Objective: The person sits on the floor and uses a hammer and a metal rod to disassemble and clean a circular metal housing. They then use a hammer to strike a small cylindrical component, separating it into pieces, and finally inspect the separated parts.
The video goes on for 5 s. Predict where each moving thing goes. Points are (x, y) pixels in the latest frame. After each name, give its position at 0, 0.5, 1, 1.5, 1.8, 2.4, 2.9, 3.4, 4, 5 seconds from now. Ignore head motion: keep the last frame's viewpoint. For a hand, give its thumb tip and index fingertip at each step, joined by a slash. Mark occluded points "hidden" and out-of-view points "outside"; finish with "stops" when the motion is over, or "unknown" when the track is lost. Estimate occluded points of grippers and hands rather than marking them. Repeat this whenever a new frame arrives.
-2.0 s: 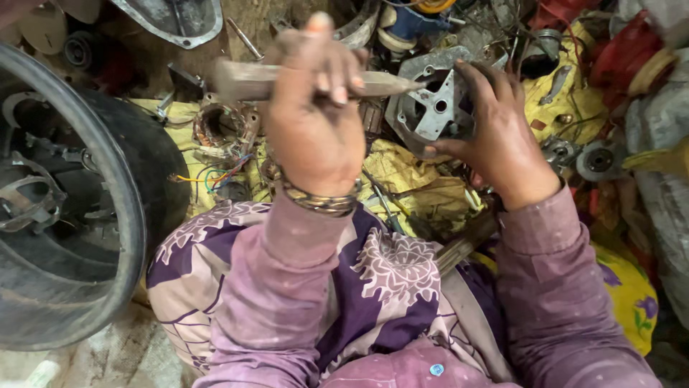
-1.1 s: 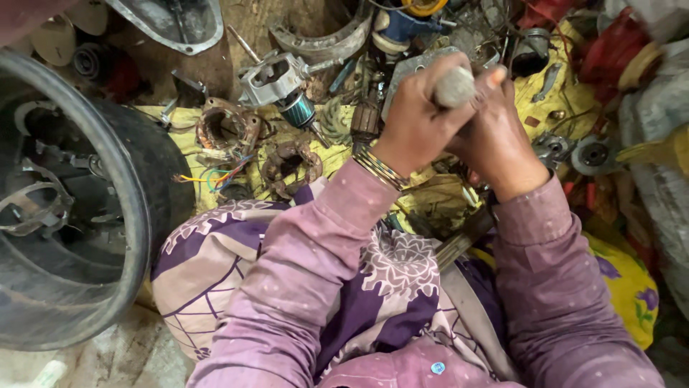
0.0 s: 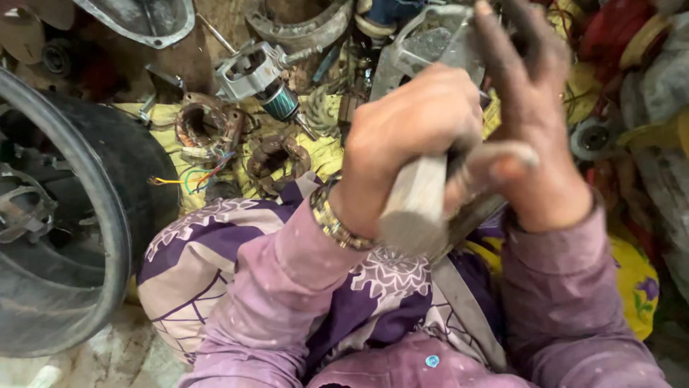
pointed metal rod: (422, 185) (331, 147) (373, 49) hidden hidden hidden hidden (326, 132) stops
circular metal housing: (436, 48) (446, 75) (447, 38) (510, 32) (490, 46) (484, 60) (476, 77) (446, 81) (444, 80) (453, 77)
wooden-handled hammer: (474, 219) (474, 219) (474, 219) (474, 219) (474, 219) (474, 219) (474, 219) (474, 219) (479, 251) (462, 258)
left hand: (501, 169)/(452, 154) (400, 132)/(390, 136) (406, 53)/(389, 60) (346, 78)/(347, 81) (398, 31)/(409, 67) (412, 29)/(444, 89) (422, 25)/(452, 62) (446, 130)/(425, 59) (447, 131)/(428, 30) (455, 125)/(436, 32)
right hand: (461, 107)/(483, 20) (507, 118)/(611, 0) (431, 92)/(474, 16) (578, 22)/(523, 16) (562, 21)/(515, 9) (557, 28)/(508, 23) (556, 42)/(501, 24) (598, 161)/(624, 112) (521, 197)/(502, 195) (464, 218)/(503, 152)

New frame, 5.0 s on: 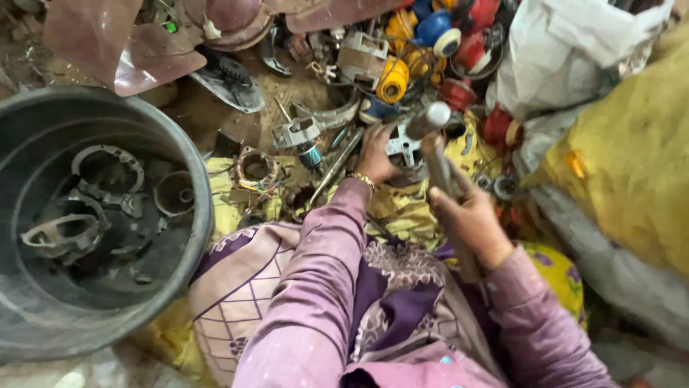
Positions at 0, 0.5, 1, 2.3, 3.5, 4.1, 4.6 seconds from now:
circular metal housing: (406, 145) (405, 143) (409, 147) (407, 148) (402, 192) (353, 179) (371, 209)
wooden-handled hammer: (441, 178) (440, 179) (503, 138) (447, 177) (437, 293) stops
long red screwdriver: (436, 168) (436, 168) (436, 168) (436, 168) (436, 168) (436, 168) (497, 209)
left hand: (411, 175)/(394, 122) (412, 176)/(396, 122) (413, 178)/(397, 122) (415, 177)/(401, 123) (348, 166)/(405, 152) (321, 152)/(369, 150) (349, 171)/(394, 181)
right hand: (432, 199)/(445, 163) (432, 190)/(444, 167) (475, 179)/(482, 163) (439, 189)/(451, 167) (458, 244)/(467, 229) (423, 187)/(434, 174) (514, 277)/(521, 247)

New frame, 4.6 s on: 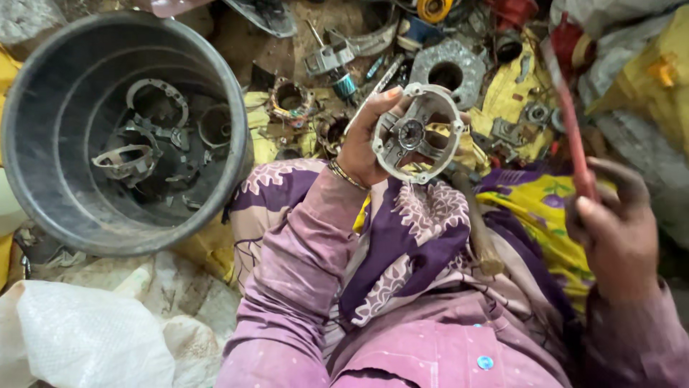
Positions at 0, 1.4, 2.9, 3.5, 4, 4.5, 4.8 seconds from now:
circular metal housing: (417, 133) (452, 164) (399, 137) (414, 159) (415, 172) (435, 187) (438, 194)
long red screwdriver: (572, 127) (485, 236) (455, 233) (490, 228) (519, 247) (505, 263) (522, 263)
left hand: (393, 88)/(445, 100) (431, 140)/(473, 112) (374, 138)/(385, 70) (367, 134)/(429, 72) (371, 189)/(432, 111) (404, 235)/(455, 155) (416, 245)/(463, 176)
right hand: (583, 211)/(594, 178) (519, 263)/(497, 253) (485, 264)/(465, 254) (508, 260)/(505, 222) (546, 305)/(543, 264) (545, 314)/(540, 277) (565, 315)/(547, 277)

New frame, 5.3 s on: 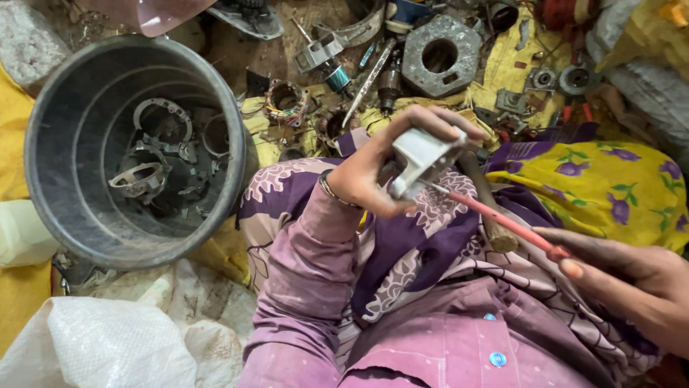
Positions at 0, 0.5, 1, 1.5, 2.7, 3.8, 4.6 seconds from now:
circular metal housing: (427, 160) (423, 137) (427, 149) (432, 156) (411, 122) (422, 144) (414, 126)
long red screwdriver: (511, 225) (479, 217) (519, 205) (514, 208) (462, 190) (478, 205) (465, 192)
left hand: (414, 210)/(447, 142) (411, 174)/(425, 93) (402, 137)/(455, 100) (424, 156)/(454, 108) (385, 144)/(402, 70) (385, 148)/(417, 114) (389, 118)/(416, 83)
right hand: (574, 271)/(551, 245) (521, 277)/(518, 239) (557, 264)/(565, 226) (560, 269)/(553, 223) (500, 237)/(480, 214) (524, 246)/(492, 222) (512, 228)/(496, 235)

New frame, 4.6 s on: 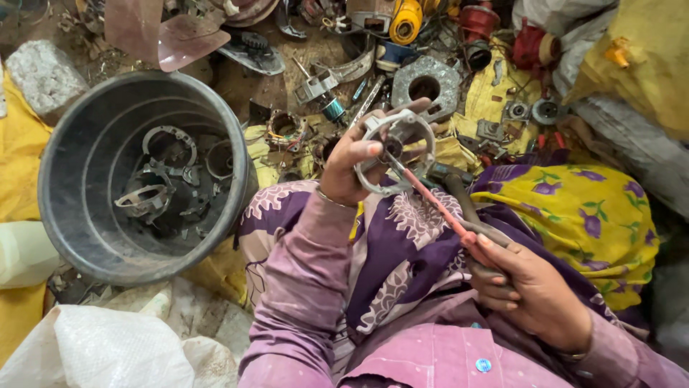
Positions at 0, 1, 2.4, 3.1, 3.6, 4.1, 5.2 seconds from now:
circular metal housing: (394, 152) (384, 134) (399, 130) (409, 157) (408, 154) (388, 137) (397, 147)
long red screwdriver: (441, 210) (422, 200) (455, 204) (473, 211) (457, 208) (425, 204) (446, 206)
left hand: (372, 146)/(394, 118) (361, 133)/(364, 108) (411, 160)/(399, 90) (379, 139)/(423, 106) (379, 140)/(420, 105) (377, 146)/(373, 94) (383, 185)/(395, 82)
right hand: (484, 241)/(471, 247) (444, 243)/(431, 235) (475, 257)/(477, 216) (502, 260)/(502, 220) (481, 254)/(478, 220) (451, 246)/(440, 242) (475, 256)/(461, 221)

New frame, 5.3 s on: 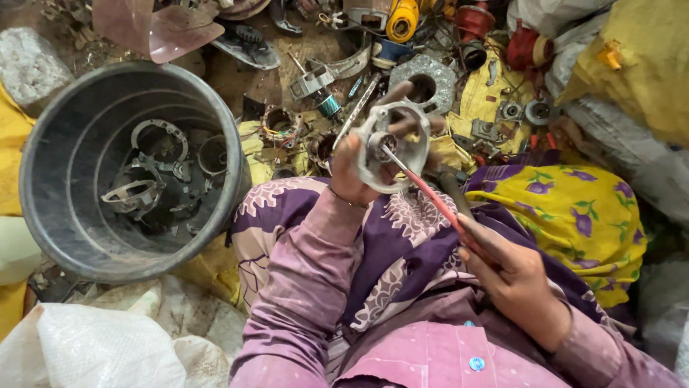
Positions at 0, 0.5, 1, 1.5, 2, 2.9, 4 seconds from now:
circular metal housing: (393, 147) (401, 154) (390, 143) (388, 144) (388, 148) (434, 180) (426, 185)
long red screwdriver: (439, 205) (451, 207) (434, 202) (426, 207) (455, 213) (550, 192) (542, 193)
left hand: (351, 134)/(409, 84) (372, 114)/(431, 106) (351, 118)/(401, 97) (351, 115)/(400, 99) (355, 108)/(413, 99) (407, 142)/(457, 140) (404, 156)/(441, 153)
right hand: (465, 255)/(466, 219) (478, 255)/(477, 221) (460, 250)/(453, 219) (454, 249)/(445, 246) (489, 268)/(489, 225) outside/(657, 192) (605, 193)/(580, 194)

